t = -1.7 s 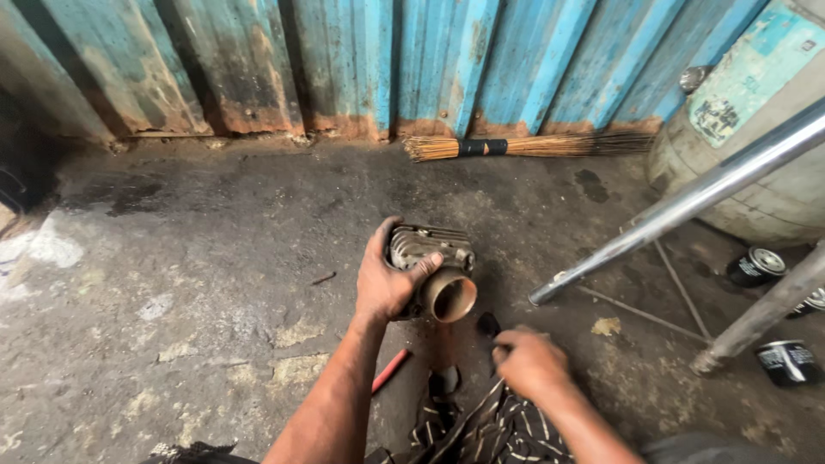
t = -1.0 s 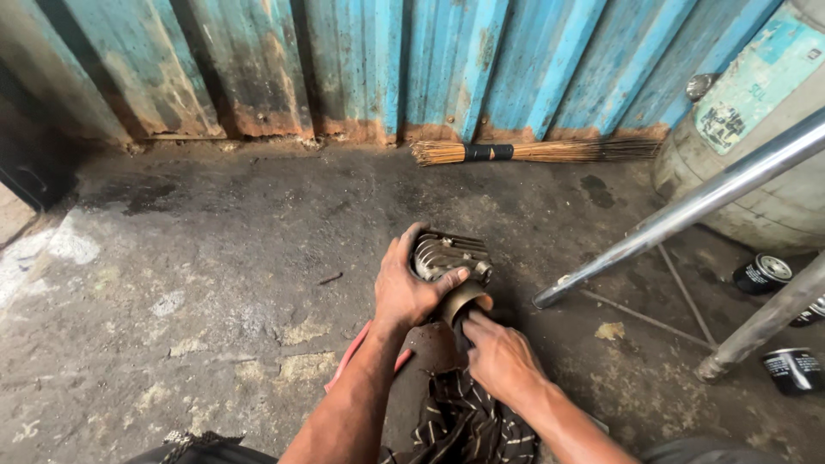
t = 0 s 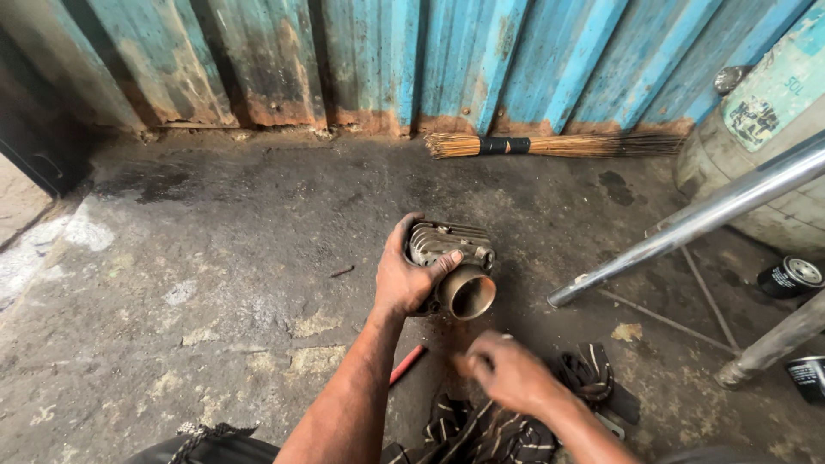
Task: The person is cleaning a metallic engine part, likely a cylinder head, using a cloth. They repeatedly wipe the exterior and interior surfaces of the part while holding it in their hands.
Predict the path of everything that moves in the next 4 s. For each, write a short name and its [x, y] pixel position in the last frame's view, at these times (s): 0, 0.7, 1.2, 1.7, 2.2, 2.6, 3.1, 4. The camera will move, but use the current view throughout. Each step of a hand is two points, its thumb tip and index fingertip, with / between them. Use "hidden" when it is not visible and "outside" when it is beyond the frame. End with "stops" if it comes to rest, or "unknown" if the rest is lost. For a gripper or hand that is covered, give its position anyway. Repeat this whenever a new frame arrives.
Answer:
small reddish-brown sandpaper piece: [462, 365] [471, 303] [467, 303] [473, 307] [472, 304] [469, 302] [471, 299] [481, 297]
left hand: [459, 258]/[418, 217] [468, 268]/[428, 219] [467, 266]/[432, 217] [475, 274]/[439, 221] [473, 268]/[431, 217] stops
right hand: [470, 365]/[469, 365] [457, 365]/[467, 299] [443, 386]/[471, 310] [447, 351]/[457, 313] [452, 367]/[469, 317] [456, 380]/[466, 322] [455, 366]/[466, 302] [469, 350]/[472, 294]

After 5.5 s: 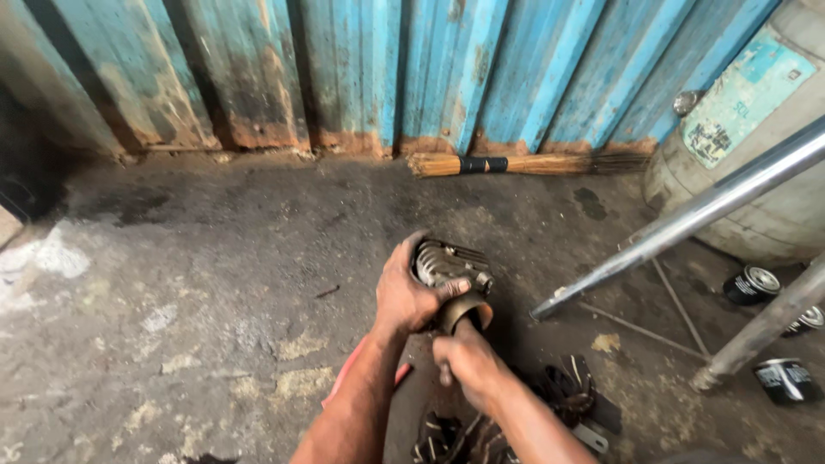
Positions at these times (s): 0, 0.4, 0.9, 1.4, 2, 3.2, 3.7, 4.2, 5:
small reddish-brown sandpaper piece: hidden [470, 318] [471, 317] [476, 313] [467, 332] [455, 324] [459, 320] [473, 315] [465, 324]
right hand: [436, 349]/[436, 326] [462, 350]/[451, 308] [495, 342]/[474, 321] [507, 335]/[479, 315] [445, 402]/[461, 338] [423, 423]/[453, 327] [462, 410]/[457, 325] [484, 404]/[484, 328] [438, 386]/[457, 340]

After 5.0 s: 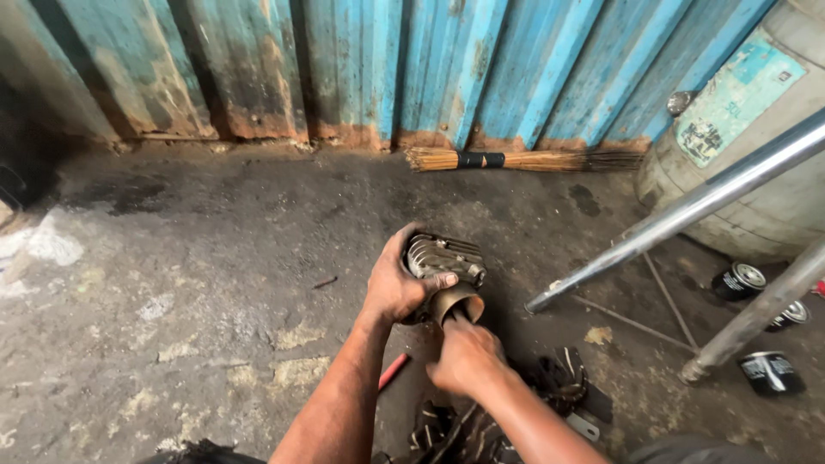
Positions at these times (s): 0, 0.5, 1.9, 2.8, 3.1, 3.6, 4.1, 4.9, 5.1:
left hand: [454, 283]/[421, 227] [454, 283]/[421, 228] [447, 284]/[418, 238] [450, 274]/[417, 232] [450, 270]/[416, 229] [453, 275]/[418, 233] [470, 292]/[437, 236] [459, 277]/[427, 232] [456, 277]/[422, 231]
right hand: [431, 371]/[450, 328] [440, 412]/[452, 321] [423, 373]/[445, 329] [493, 326]/[459, 300] [479, 336]/[444, 294] [505, 295]/[459, 289] [434, 365]/[437, 324] [432, 378]/[445, 324] [474, 349]/[453, 308]

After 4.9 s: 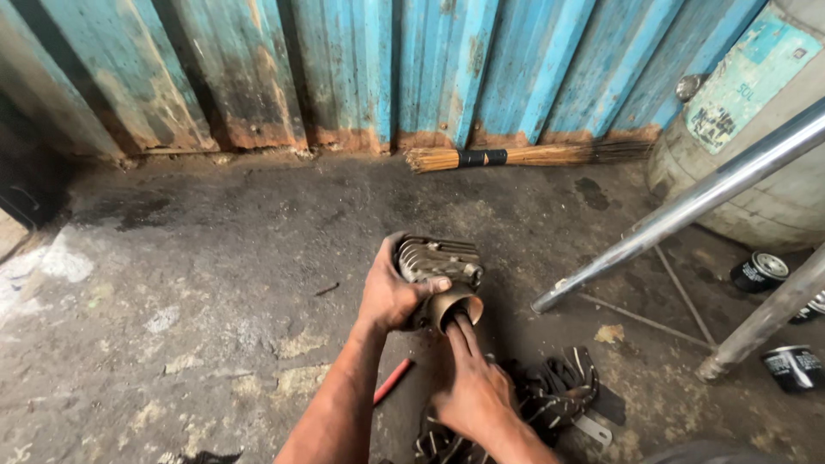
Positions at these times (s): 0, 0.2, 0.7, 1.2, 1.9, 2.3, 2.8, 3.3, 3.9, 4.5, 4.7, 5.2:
finned metal engine cylinder: [440, 280] [438, 276] [433, 283] [430, 278] [430, 281] [430, 285] [425, 281] [430, 278] [432, 289] [447, 306] [459, 316] [434, 289]
small reddish-brown sandpaper piece: [455, 314] [460, 312] [446, 319] [451, 307] [446, 320] [445, 323] [454, 312] [481, 322] [455, 352] [475, 341] stops
left hand: [449, 284]/[417, 238] [448, 283]/[412, 237] [446, 288]/[412, 236] [442, 278]/[407, 234] [440, 289]/[408, 236] [439, 292]/[407, 239] [437, 277]/[402, 238] [440, 272]/[401, 231] [446, 301]/[430, 222] [442, 338]/[423, 273] [461, 361]/[440, 277] [432, 311]/[395, 258]
right hand: [426, 388]/[441, 332] [465, 359]/[447, 315] [466, 404]/[456, 329] [454, 395]/[457, 325] [439, 398]/[450, 326] [439, 392]/[443, 333] [460, 352]/[457, 325] [480, 319]/[476, 312] [462, 340]/[453, 342] [479, 331]/[479, 332] [476, 335]/[481, 332] [489, 325]/[481, 324]

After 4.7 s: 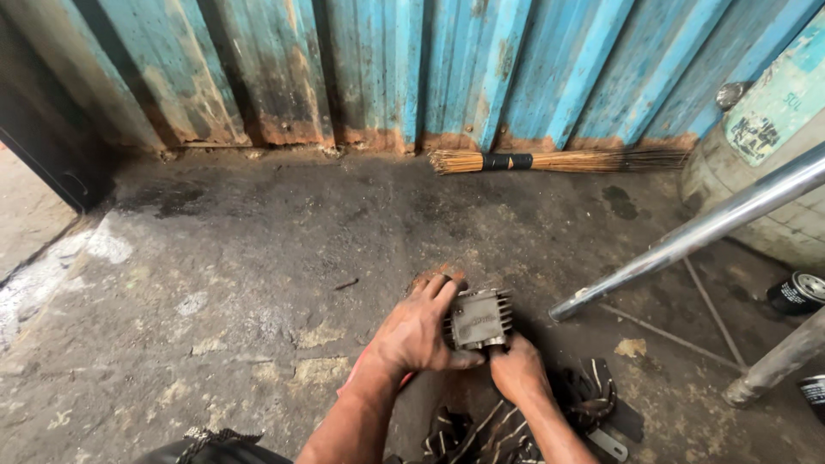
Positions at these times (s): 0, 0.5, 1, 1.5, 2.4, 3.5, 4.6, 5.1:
finned metal engine cylinder: [476, 318] [453, 291] [443, 279] [447, 277] [445, 282] [438, 274] [447, 275] [450, 276]
small reddish-brown sandpaper piece: [493, 344] [495, 341] [470, 320] [466, 316] [464, 322] [457, 311] [466, 312] [466, 313]
left hand: [476, 363]/[459, 279] [450, 312]/[416, 258] [435, 283]/[427, 257] [439, 285]/[423, 256] [438, 289]/[427, 259] [436, 277]/[431, 252] [444, 278]/[434, 254] [449, 281]/[435, 255]
right hand: [493, 340]/[499, 338] [507, 331]/[499, 329] [493, 335]/[488, 319] [439, 384]/[462, 317] [445, 404]/[459, 332] [431, 395]/[452, 307] [463, 399]/[469, 321] [451, 397]/[465, 308]

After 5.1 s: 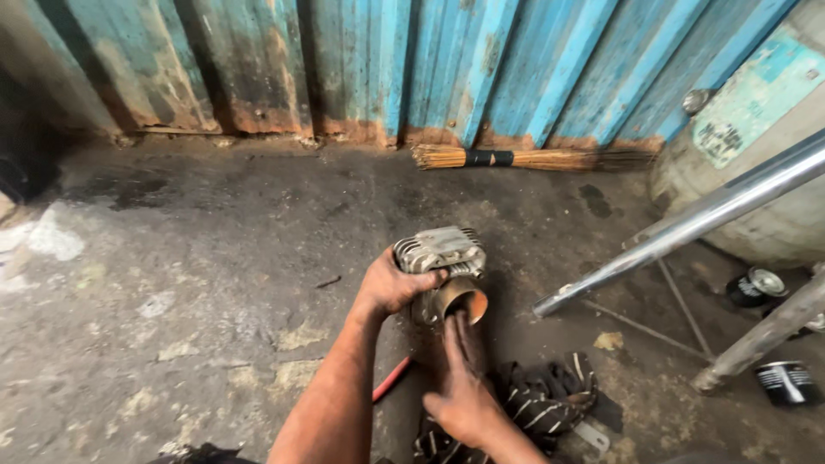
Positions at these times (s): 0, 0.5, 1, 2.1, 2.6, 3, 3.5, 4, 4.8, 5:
dark striped cloth: [522, 410] [522, 410] [522, 410] [522, 410] [522, 410] [522, 410] [522, 410] [546, 401] [487, 363] [473, 362]
small reddish-brown sandpaper piece: [458, 308] [452, 310] [470, 307] [455, 317] [463, 316] [461, 321] [447, 367] [447, 367] hidden hidden
left hand: [442, 276]/[425, 249] [436, 275]/[427, 249] [444, 274]/[431, 250] [440, 279]/[421, 253] [445, 284]/[424, 256] [447, 285]/[424, 255] [444, 277]/[433, 250] [448, 275]/[433, 248] [451, 284]/[427, 256] [459, 292]/[432, 255]
right hand: [444, 394]/[459, 304] [454, 397]/[460, 316] [454, 406]/[467, 318] [454, 404]/[450, 385] [451, 394]/[465, 377] [432, 395]/[446, 374] [536, 413]/[543, 380] [574, 343]/[581, 358] [496, 365]/[486, 350] [451, 370]/[455, 339]

